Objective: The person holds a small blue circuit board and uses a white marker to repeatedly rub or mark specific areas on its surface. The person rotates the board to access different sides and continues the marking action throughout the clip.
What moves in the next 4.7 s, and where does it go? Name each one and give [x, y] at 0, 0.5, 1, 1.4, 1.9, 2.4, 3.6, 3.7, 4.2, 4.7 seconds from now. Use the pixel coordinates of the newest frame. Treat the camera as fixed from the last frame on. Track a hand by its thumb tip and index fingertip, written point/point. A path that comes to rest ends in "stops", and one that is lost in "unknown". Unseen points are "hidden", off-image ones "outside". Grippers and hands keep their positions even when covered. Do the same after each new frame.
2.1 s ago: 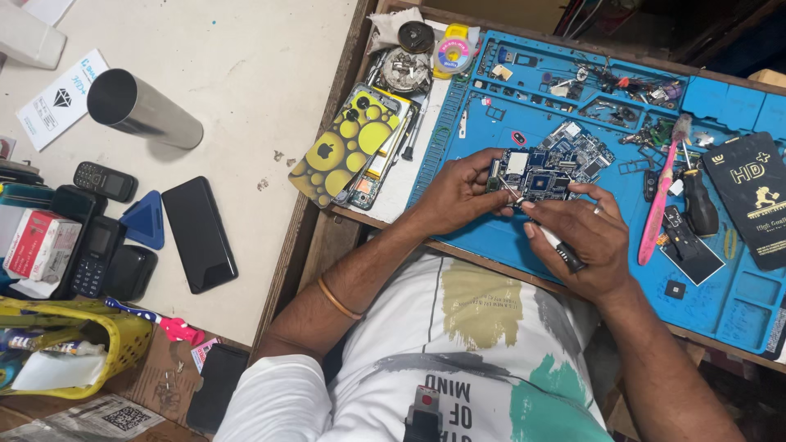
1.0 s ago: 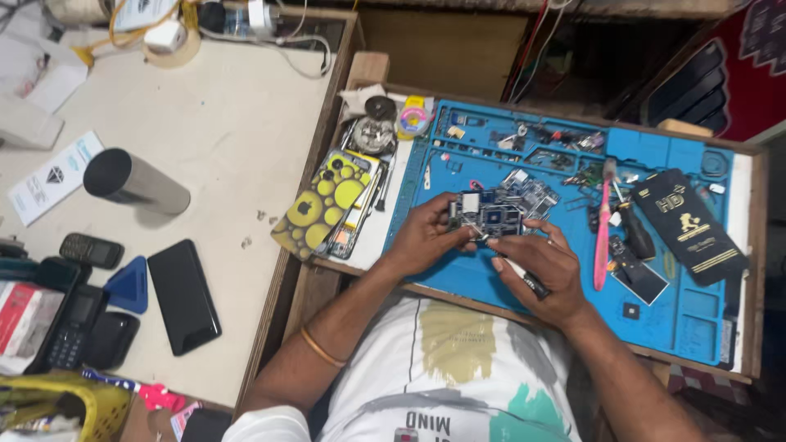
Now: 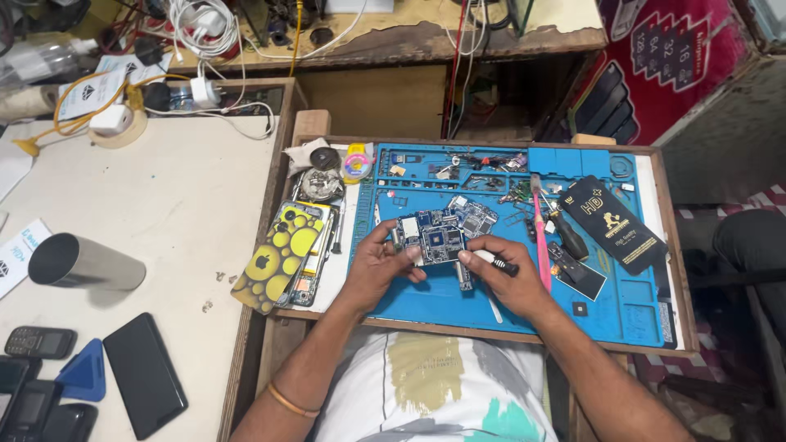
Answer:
blue L-shaped circuit board with silver shields: [434, 238] [436, 236] [437, 241] [448, 252] [443, 244] [444, 245] [448, 250] [450, 252] [452, 263] [452, 263]
white marker-like tool with black end: [491, 259] [497, 258] [495, 262] [504, 255] stops
left hand: [416, 250]/[415, 227] [396, 232]/[414, 234] [399, 236]/[409, 239] [409, 242]/[420, 244] [402, 240]/[414, 240] [405, 244]/[412, 243] [407, 253]/[416, 244] [410, 256]/[419, 247] [421, 268]/[427, 254] [423, 268]/[424, 264]
right hand: [464, 260]/[462, 257] [468, 257]/[463, 255] [466, 265]/[464, 265] [475, 247]/[470, 254] [472, 251]/[468, 252] [471, 252]/[469, 255] [479, 248]/[476, 247] [484, 243]/[478, 246] [474, 249]/[475, 251] [470, 251]/[472, 255]

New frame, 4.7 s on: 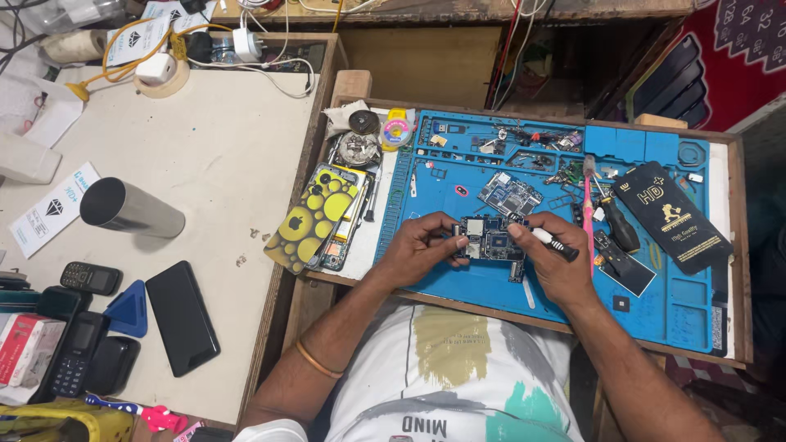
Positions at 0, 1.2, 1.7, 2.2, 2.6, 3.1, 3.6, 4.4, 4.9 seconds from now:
blue L-shaped circuit board with silver shields: [493, 241] [496, 240] [493, 240] [492, 243] [490, 242] [491, 242] [493, 244] [474, 205] [476, 205]
white marker-like tool with black end: [550, 241] [552, 242] [550, 241] [550, 242] [548, 246] [549, 245] [548, 245] [534, 245] [545, 240]
left hand: [461, 243]/[463, 239] [460, 245]/[466, 238] [461, 245]/[465, 236] [462, 245]/[465, 240] [460, 244]/[464, 238] [460, 245]/[464, 239] [462, 247]/[465, 242] [440, 215]/[443, 200] [463, 250]/[440, 180]
right hand: [514, 230]/[515, 234] [527, 236]/[514, 229] [524, 240]/[512, 229] [514, 237]/[513, 231] [508, 245]/[511, 235] [515, 239]/[513, 233] [517, 234]/[514, 232] [507, 240]/[498, 235] [516, 229]/[508, 229]

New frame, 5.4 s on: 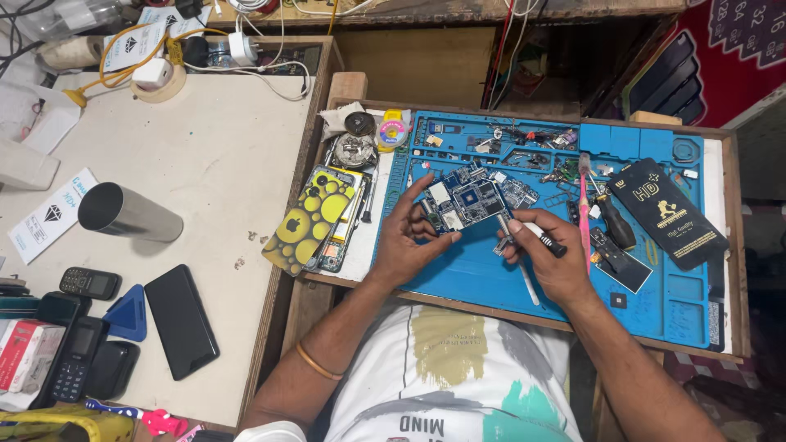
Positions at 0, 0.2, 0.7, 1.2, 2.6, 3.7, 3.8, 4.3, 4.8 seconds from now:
right hand: [515, 226]/[506, 218] [513, 228]/[504, 222] [512, 231]/[501, 224] [512, 232]/[501, 222] [507, 232]/[503, 229] [505, 238]/[504, 234] [505, 238]/[505, 237] [500, 242]/[501, 240] [504, 237]/[502, 236]

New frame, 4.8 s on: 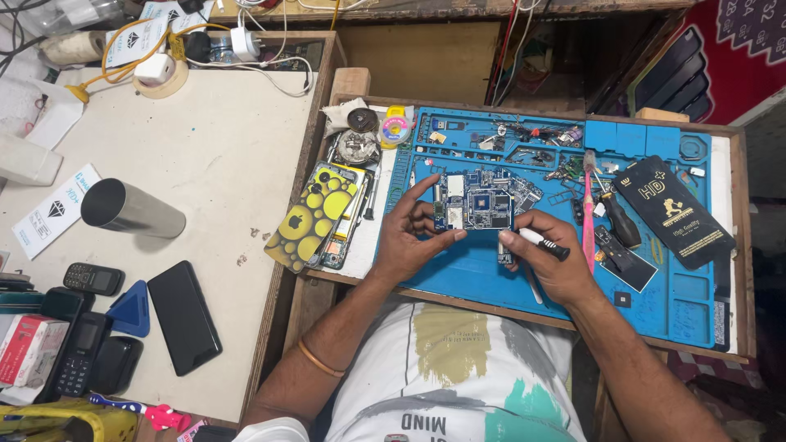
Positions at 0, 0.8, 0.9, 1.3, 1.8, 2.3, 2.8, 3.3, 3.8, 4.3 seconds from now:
left hand: [459, 237]/[437, 176] [461, 241]/[437, 180] [460, 241]/[437, 181] [462, 243]/[434, 189] [460, 241]/[435, 177] [459, 243]/[435, 181] [458, 242]/[434, 189] [461, 246]/[431, 196] [461, 246]/[431, 198] [460, 243]/[430, 179]

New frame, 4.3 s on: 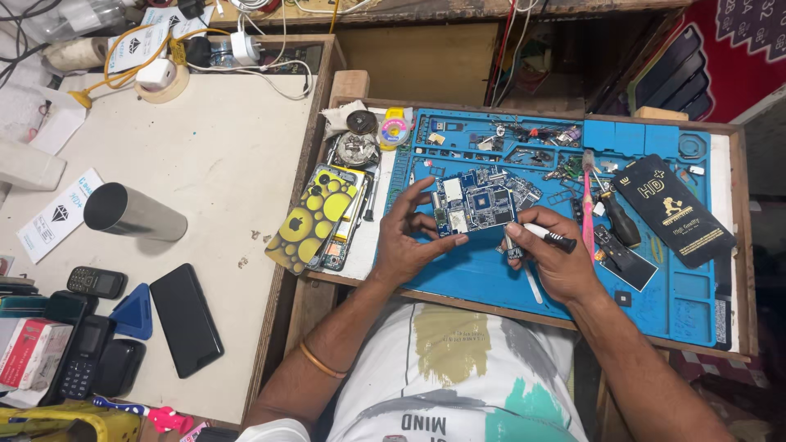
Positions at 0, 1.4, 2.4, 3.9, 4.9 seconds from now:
blue L-shaped circuit board with silver shields: [475, 203] [471, 207] [474, 213] [481, 205] [481, 222]
left hand: [460, 243]/[430, 179] [457, 245]/[431, 201] [459, 245]/[433, 208] [465, 240]/[442, 180] [466, 250]/[446, 208]

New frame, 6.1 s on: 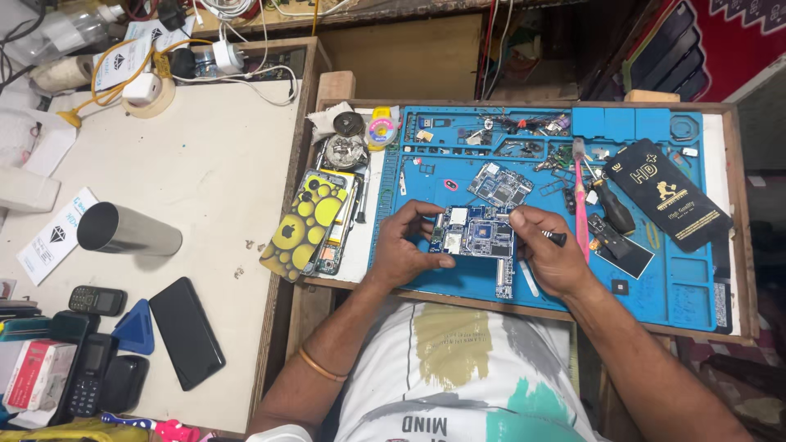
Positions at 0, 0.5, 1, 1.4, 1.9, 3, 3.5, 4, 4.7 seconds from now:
blue L-shaped circuit board with silver shields: [476, 232] [477, 230] [477, 230] [479, 225] [463, 218] [452, 229] [451, 217] stops
white marker-like tool with black end: [549, 236] [550, 235] [550, 234] [549, 229] [532, 229] [544, 226] [514, 245] [516, 244] [549, 239]
left hand: [456, 262]/[443, 213] [456, 257]/[443, 214] [458, 259]/[441, 216] [459, 256]/[443, 201] [439, 226]/[426, 201] [437, 224]/[447, 216] [442, 232]/[428, 190] [444, 233]/[428, 184] [444, 228]/[435, 202]
right hand: [515, 217]/[506, 238] [518, 217]/[504, 232] [515, 218]/[505, 235] [516, 215]/[509, 224] [502, 228]/[498, 219] [511, 224]/[512, 204] [486, 244]/[483, 221] [488, 240]/[480, 219] [524, 224]/[515, 211]

